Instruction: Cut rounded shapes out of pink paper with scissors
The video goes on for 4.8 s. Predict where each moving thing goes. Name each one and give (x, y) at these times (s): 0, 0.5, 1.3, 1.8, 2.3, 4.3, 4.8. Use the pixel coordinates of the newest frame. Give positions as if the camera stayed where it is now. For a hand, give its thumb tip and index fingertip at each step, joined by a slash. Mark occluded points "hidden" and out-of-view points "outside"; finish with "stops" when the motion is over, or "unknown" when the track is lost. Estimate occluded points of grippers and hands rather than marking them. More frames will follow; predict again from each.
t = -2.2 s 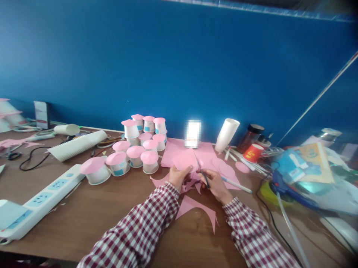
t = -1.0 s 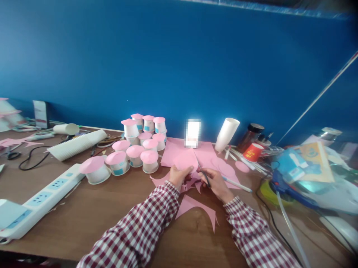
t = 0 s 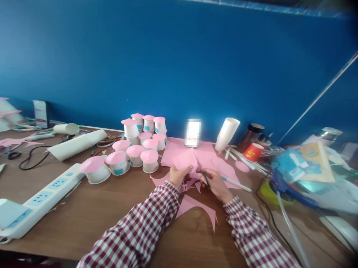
black-handled scissors: (202, 170) (202, 170) (202, 170) (202, 170) (203, 171) (194, 183) (194, 183)

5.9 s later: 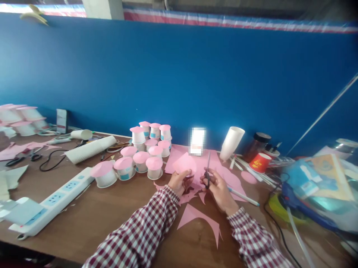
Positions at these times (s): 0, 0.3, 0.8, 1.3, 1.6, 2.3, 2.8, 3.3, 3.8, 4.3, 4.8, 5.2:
black-handled scissors: (208, 172) (204, 176) (201, 179) stops
right hand: (205, 178)/(204, 169) (199, 183)/(198, 176) (197, 183)/(195, 179) stops

